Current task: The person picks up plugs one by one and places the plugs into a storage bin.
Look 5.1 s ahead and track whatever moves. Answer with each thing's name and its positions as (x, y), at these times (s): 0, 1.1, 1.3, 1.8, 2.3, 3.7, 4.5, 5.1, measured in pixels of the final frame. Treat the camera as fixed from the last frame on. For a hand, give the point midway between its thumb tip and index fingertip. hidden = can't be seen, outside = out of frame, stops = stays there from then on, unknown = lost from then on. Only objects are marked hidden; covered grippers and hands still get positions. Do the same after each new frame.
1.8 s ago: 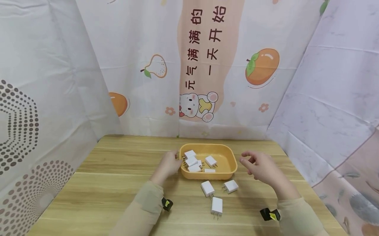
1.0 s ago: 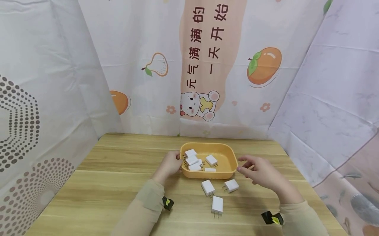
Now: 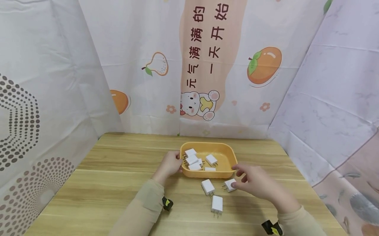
white USB charger plug: (217, 204) (217, 204) (217, 204) (217, 205) (217, 205) (217, 203) (222, 176) (227, 163)
right hand: (235, 178) (222, 204) (222, 207) (219, 208) (219, 208) (221, 204) (226, 180) (230, 167)

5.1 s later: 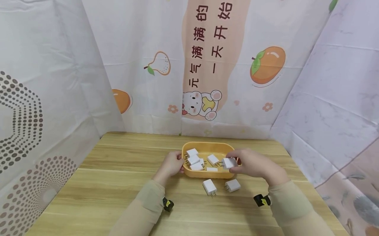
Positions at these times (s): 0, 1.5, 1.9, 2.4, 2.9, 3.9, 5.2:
white USB charger plug: (229, 163) (227, 145) (225, 150) (225, 151) (223, 157) stops
right hand: (232, 168) (231, 150) (229, 154) (228, 154) (230, 153) (235, 148) (242, 168)

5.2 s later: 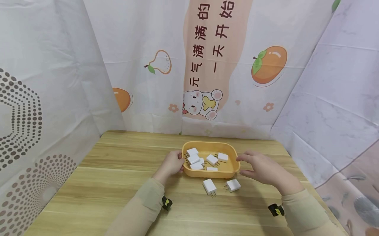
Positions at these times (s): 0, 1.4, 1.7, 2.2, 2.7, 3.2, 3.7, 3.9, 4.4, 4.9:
right hand: (242, 168) (238, 188) (237, 191) (236, 192) (236, 191) (235, 192) (235, 192) (235, 192) (236, 187) (238, 184)

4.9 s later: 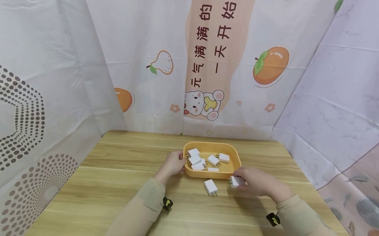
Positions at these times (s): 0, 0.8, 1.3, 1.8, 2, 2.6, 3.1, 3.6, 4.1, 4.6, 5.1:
white USB charger plug: (236, 182) (236, 173) (236, 167) (234, 161) (232, 158) (231, 153) (230, 154) (228, 158) (228, 161) (227, 166) (227, 166)
right hand: (239, 184) (239, 177) (239, 172) (236, 165) (234, 162) (233, 156) (232, 157) stops

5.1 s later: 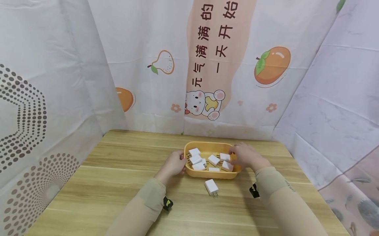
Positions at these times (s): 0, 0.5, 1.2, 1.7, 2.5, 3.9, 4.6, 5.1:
right hand: (233, 160) (234, 159) (236, 161) (235, 167) (231, 176) (215, 190) (215, 194) (217, 197)

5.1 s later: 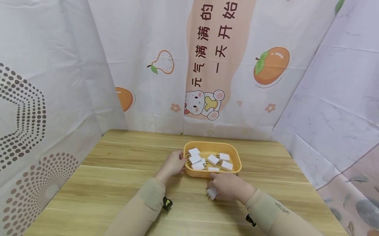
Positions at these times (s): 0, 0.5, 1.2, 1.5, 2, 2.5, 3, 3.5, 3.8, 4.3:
white USB charger plug: (211, 193) (212, 194) (214, 185) (218, 173) (222, 163) (226, 153) (225, 150) (221, 151) (220, 153) (220, 156)
right hand: (216, 197) (218, 198) (219, 190) (223, 179) (225, 168) (230, 159) (229, 154) (224, 155) (224, 156) (225, 160)

